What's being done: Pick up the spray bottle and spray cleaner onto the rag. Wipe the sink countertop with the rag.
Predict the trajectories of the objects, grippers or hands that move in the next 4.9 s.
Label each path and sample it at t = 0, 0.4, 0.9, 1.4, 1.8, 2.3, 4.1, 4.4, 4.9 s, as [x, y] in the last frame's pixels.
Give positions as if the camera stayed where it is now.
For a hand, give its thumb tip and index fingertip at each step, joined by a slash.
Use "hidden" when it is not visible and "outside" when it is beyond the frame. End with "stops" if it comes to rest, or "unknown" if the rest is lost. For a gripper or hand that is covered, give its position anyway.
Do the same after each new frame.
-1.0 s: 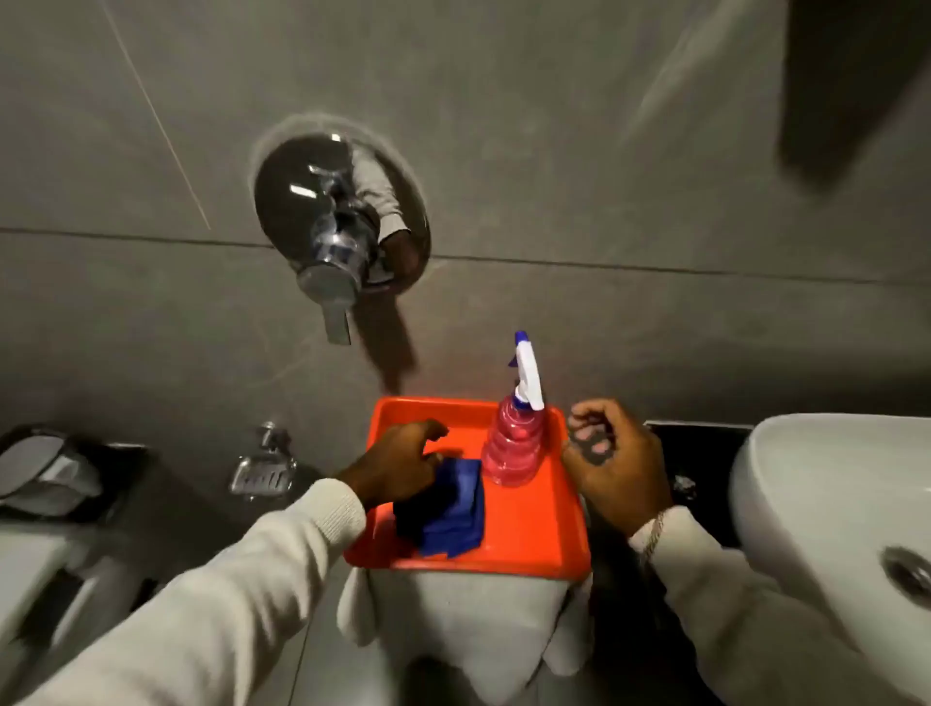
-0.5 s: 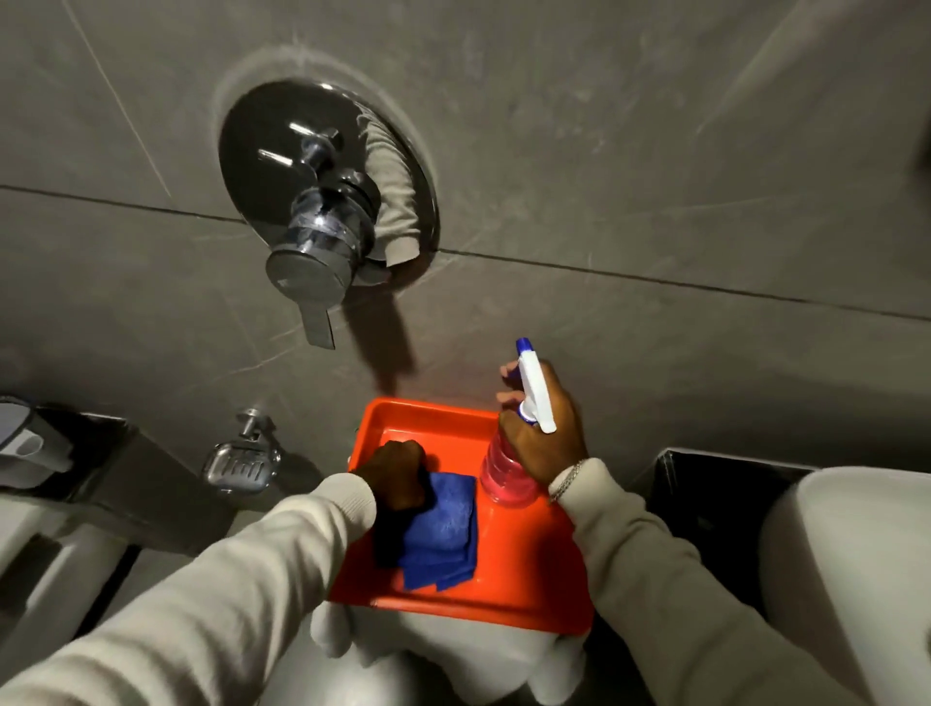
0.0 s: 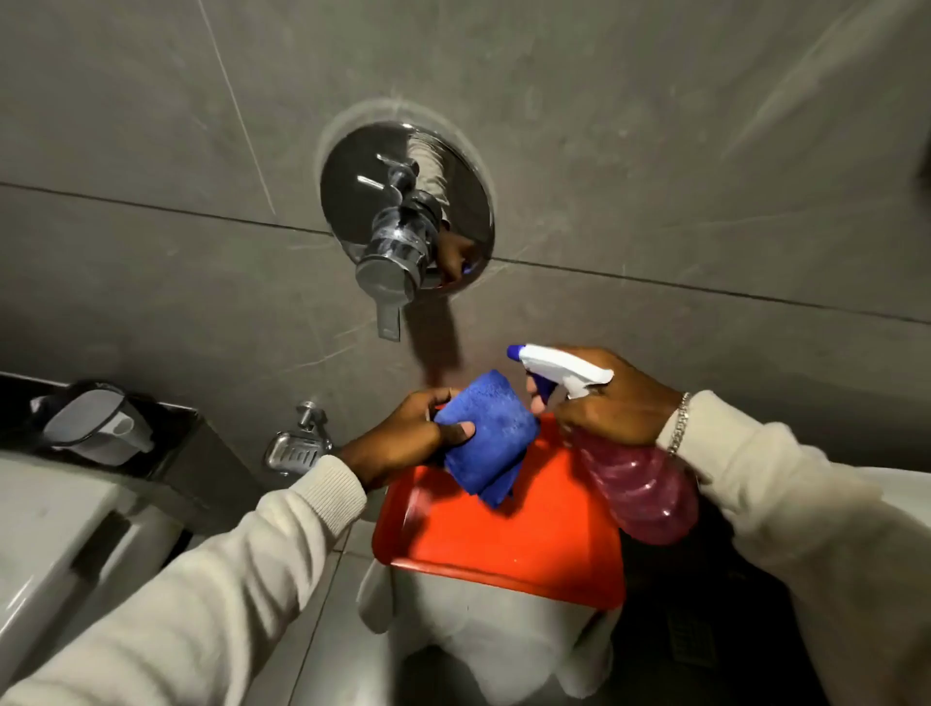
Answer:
pink spray bottle: [614, 461] [666, 548] [673, 572] [658, 544] [574, 453] [524, 453] [541, 471] stops
blue rag: [489, 434] [492, 466] [484, 477] [473, 471] [444, 475] [448, 506] hidden hidden outside
left hand: [477, 429]/[479, 414] [482, 466]/[493, 436] [470, 478]/[487, 441] [460, 470]/[479, 434] [432, 473]/[446, 446] [437, 514]/[454, 466] [860, 555]/[924, 517] [871, 565]/outside [929, 671]/outside
right hand: [556, 411]/[514, 363] [527, 486]/[530, 468] [538, 510]/[560, 515] [545, 490]/[558, 489] [548, 378]/[549, 381] [517, 397]/[531, 384] [654, 535]/[729, 525] [657, 514]/[748, 510] outside

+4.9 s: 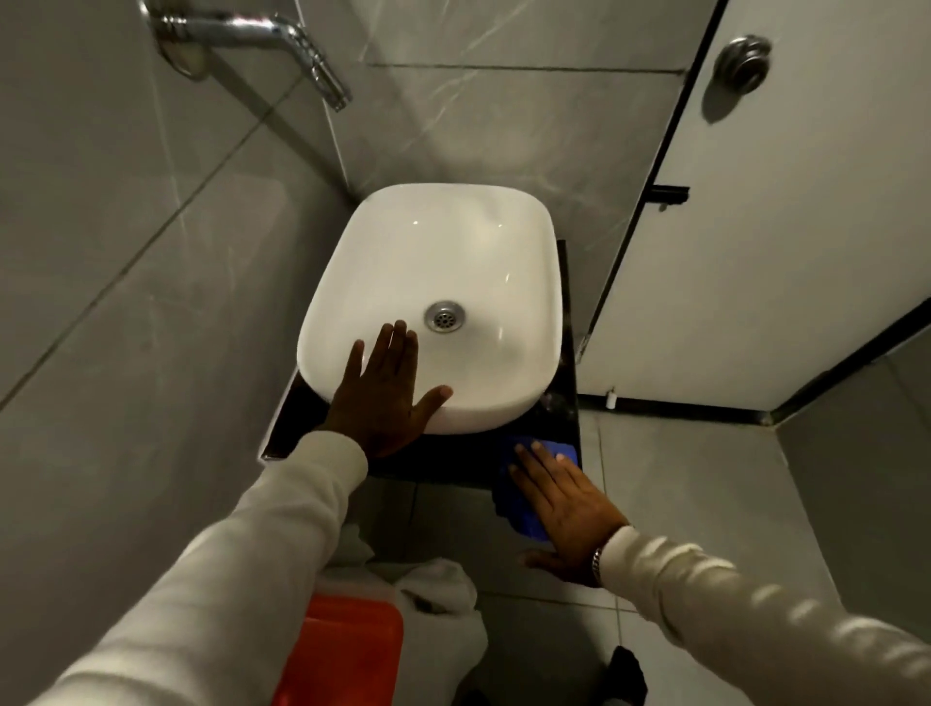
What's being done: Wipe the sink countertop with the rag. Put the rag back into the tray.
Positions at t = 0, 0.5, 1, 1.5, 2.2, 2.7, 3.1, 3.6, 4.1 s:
blue rag: [532, 483] [545, 445] [556, 411] [581, 365] [565, 316] [554, 251] [565, 247] [654, 387] outside
left hand: [443, 390]/[408, 332] [533, 374]/[481, 326] [546, 347]/[465, 328] [566, 327]/[484, 311] [559, 294]/[481, 294] [553, 274]/[479, 284] [571, 276]/[510, 274] [661, 366]/[625, 369] outside
right hand: [516, 558]/[512, 462] [538, 499]/[542, 427] [571, 444]/[542, 405] [591, 405]/[554, 368] [574, 333]/[553, 317] [565, 253]/[541, 236] [580, 258]/[559, 256] [688, 409]/[621, 381] outside

